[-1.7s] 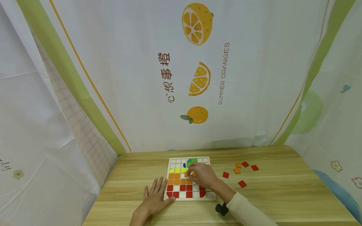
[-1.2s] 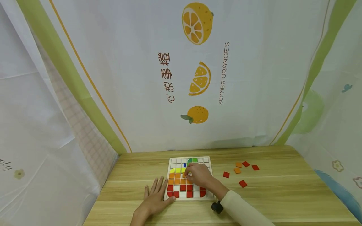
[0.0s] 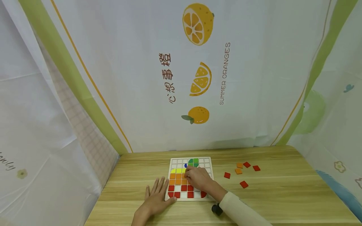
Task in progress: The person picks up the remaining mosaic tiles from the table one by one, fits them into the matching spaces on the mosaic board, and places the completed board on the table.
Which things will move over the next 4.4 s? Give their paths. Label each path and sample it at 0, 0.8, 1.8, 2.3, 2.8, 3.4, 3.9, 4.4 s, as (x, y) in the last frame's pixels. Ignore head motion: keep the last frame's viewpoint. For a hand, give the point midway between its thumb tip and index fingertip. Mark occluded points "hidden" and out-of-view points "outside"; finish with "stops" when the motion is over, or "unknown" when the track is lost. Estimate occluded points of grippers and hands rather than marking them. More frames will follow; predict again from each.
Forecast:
right hand: (182, 179) (184, 179) (203, 175) (217, 172) (231, 172) (237, 175) stops

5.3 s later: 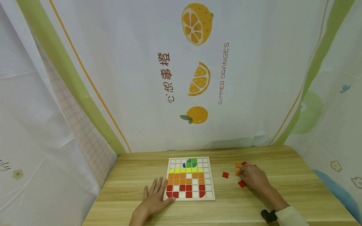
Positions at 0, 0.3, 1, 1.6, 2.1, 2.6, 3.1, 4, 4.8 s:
orange square tile: (238, 172) (237, 172) (232, 172) (222, 170) (213, 170) (202, 170) (196, 172) (189, 175) (189, 175)
right hand: (236, 177) (236, 176) (231, 176) (221, 174) (211, 173) (201, 174) (195, 176) (187, 178) (187, 179)

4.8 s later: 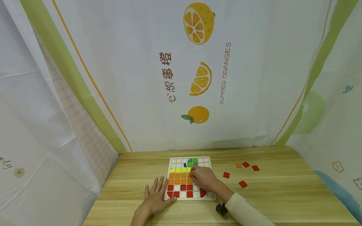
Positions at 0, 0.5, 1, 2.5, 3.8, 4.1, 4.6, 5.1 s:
orange square tile: (239, 165) (239, 165) (239, 165) (239, 165) (238, 167) (237, 167) (235, 168) (230, 168)
right hand: (187, 178) (188, 180) (192, 179) (232, 167) (236, 170) (235, 171) (233, 172) (228, 171)

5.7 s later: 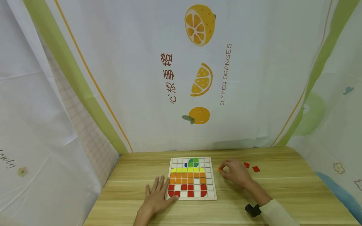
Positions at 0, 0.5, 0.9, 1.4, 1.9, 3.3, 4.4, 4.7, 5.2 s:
orange square tile: (219, 169) (209, 173) (204, 176) (199, 179) (197, 180) stops
right hand: (219, 172) (208, 176) (202, 179) (197, 182) (195, 184) (195, 184) (211, 180) (219, 178) (227, 179)

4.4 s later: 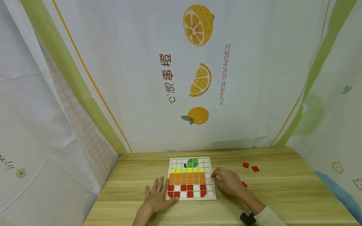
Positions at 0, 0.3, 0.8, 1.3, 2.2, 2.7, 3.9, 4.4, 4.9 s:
red square tile: (226, 176) (226, 176) (226, 176) (226, 176) (227, 177) (226, 177) (216, 179) (208, 180) (202, 181)
right hand: (210, 180) (219, 178) (226, 179) (226, 180) (226, 182) (226, 182) (216, 183) (208, 184) (201, 185)

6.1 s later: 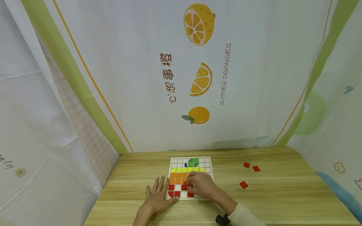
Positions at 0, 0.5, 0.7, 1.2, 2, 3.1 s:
red square tile: (186, 183) (179, 187) stops
right hand: (185, 187) (179, 190) (177, 190) (176, 191) (177, 190) (191, 189)

